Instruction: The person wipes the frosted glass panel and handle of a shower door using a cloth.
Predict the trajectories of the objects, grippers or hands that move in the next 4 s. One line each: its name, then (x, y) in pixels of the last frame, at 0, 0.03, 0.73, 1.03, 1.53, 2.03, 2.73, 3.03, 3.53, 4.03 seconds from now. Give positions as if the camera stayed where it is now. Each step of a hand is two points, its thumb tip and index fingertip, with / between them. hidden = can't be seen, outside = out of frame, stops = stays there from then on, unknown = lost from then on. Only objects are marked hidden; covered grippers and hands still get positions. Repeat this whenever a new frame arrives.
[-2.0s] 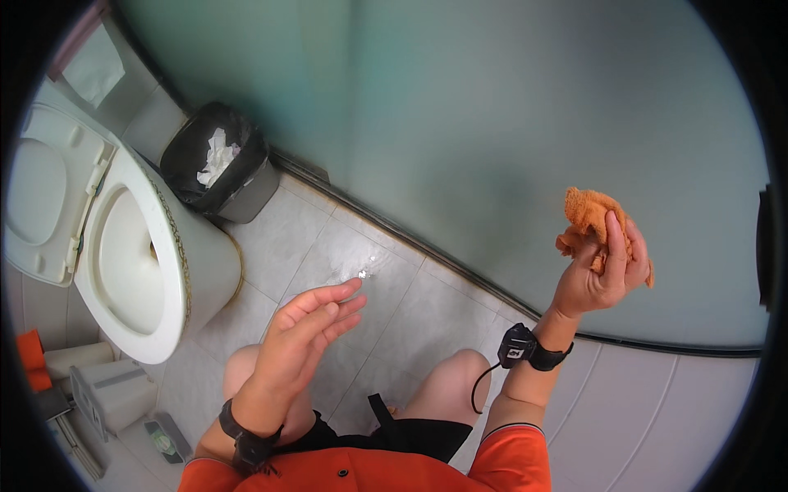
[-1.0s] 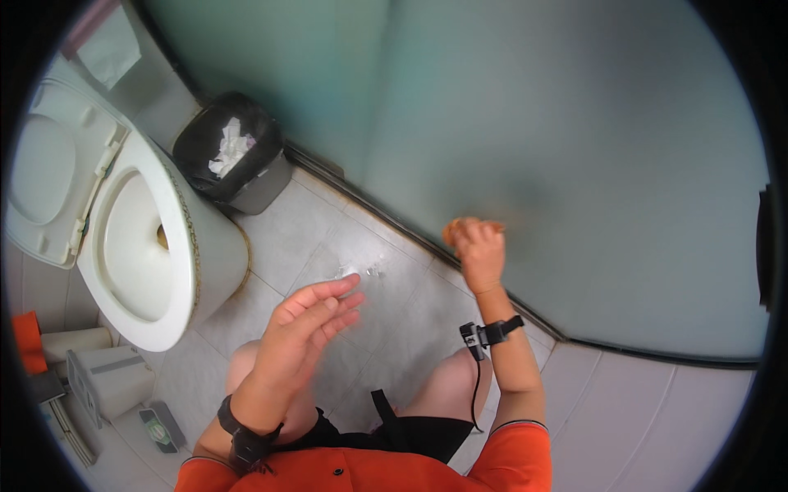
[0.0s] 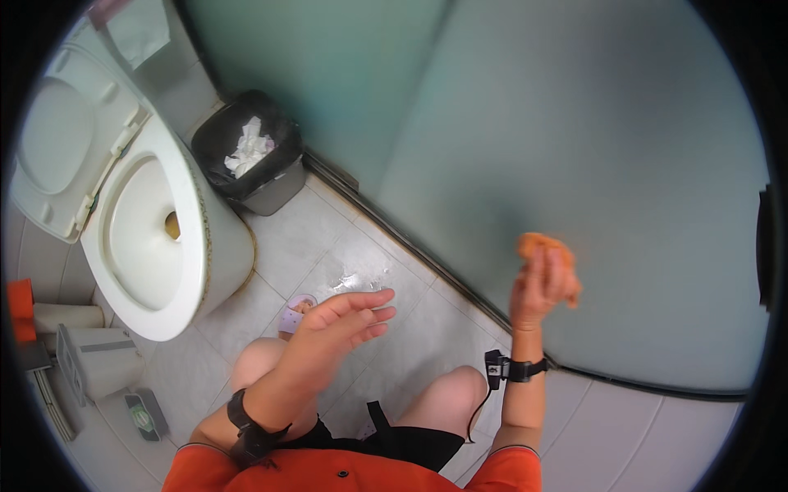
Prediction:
orange cloth: (547, 258) (525, 255) (440, 64) (415, 186) (418, 141) (426, 169) (264, 173) (147, 181) (210, 222) (213, 241)
left hand: (363, 311)/(380, 297) (367, 310)/(385, 297) (378, 314)/(394, 297) (384, 315)/(400, 299) (423, 289)/(436, 282) (399, 295)/(408, 293) (199, 298)/(247, 299) (93, 174)/(161, 170) (193, 213)/(224, 210) (192, 235)/(233, 227)
right hand: (539, 266)/(541, 254) (520, 262)/(521, 251) (443, 90)/(432, 52) (413, 201)/(399, 186) (435, 169)/(412, 147) (445, 192)/(421, 178) (286, 142)/(269, 132) (172, 156)/(192, 147) (287, 145)/(299, 163) (299, 183)/(304, 188)

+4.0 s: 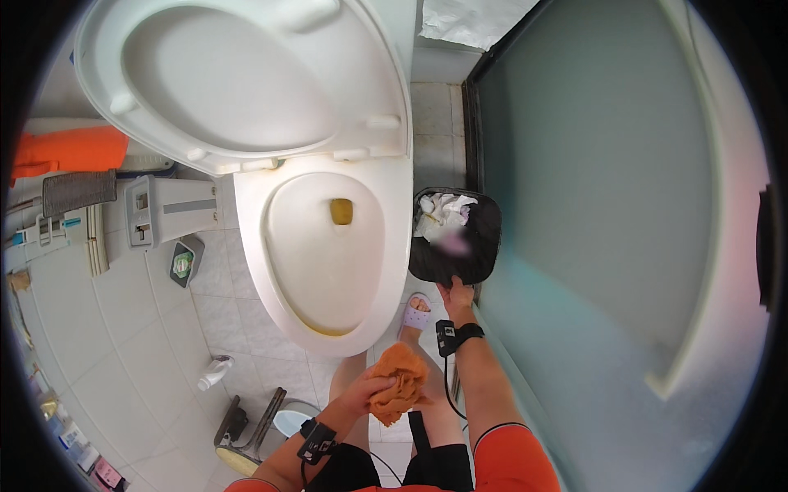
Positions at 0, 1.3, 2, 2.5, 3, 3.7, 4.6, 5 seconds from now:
orange cloth: (398, 383) (408, 365) (557, 295) (642, 258) (585, 290) (522, 270) (508, 199) (476, 288)
gray trash bin with black liner: (453, 236) (467, 166) stops
left hand: (392, 379)/(408, 362) (396, 364)/(407, 352) (381, 408)/(392, 395) (356, 415)/(370, 401) (341, 414)/(353, 403) (362, 404)/(367, 397) (372, 384)/(379, 374) (373, 387)/(384, 373)
right hand: (455, 273)/(453, 272) (430, 387)/(440, 362) (558, 312)/(558, 293) (620, 290)/(628, 260) (584, 316)/(588, 288) (521, 292)/(519, 272) (495, 222)/(497, 200) (482, 303)/(476, 289)

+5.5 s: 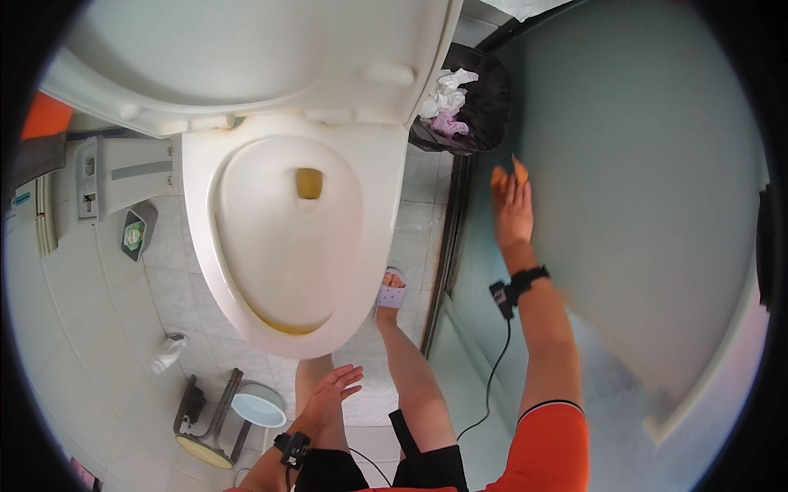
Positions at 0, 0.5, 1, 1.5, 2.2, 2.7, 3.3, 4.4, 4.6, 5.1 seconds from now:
orange cloth: (510, 180) (546, 157) (496, 259) (497, 168) (464, 251) (458, 282) (479, 312) outside outside hidden
left hand: (339, 379)/(352, 367) (339, 381)/(353, 370) (336, 377)/(350, 368) (331, 376)/(348, 360) (325, 384)/(343, 365) (323, 389)/(341, 370) (320, 399)/(330, 382) outside outside unknown
right hand: (502, 213)/(504, 187) (528, 195)/(533, 166) (488, 277)/(488, 253) (487, 179)/(486, 147) (454, 270)/(459, 250) (455, 300)/(458, 291) (495, 312)/(478, 302) (528, 478)/(484, 469) outside outside

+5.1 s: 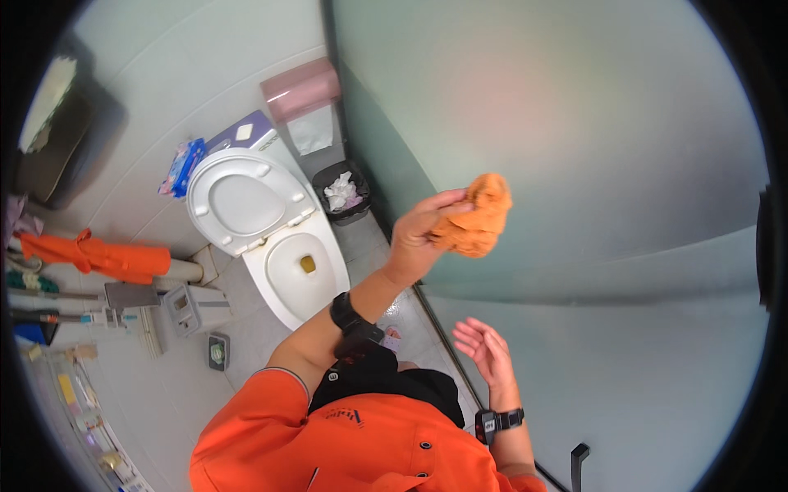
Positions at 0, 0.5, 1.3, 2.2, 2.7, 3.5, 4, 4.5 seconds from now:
orange cloth: (477, 218) (463, 276) (454, 246) (555, 245) (635, 227) (642, 228) (568, 244) (604, 238)
left hand: (462, 234)/(467, 213) (458, 276)/(461, 272) (454, 251)/(456, 241) (542, 270)/(565, 268) (598, 230)/(636, 231) (625, 240)/(648, 228) (556, 251)/(574, 230) (595, 235)/(611, 219)
right hand: (487, 332)/(469, 319) (496, 388)/(484, 380) (506, 398)/(497, 390) (514, 386)/(506, 378) (512, 394)/(505, 384) (503, 408)/(497, 399) (496, 417)/(492, 410) (496, 414)/(492, 407)

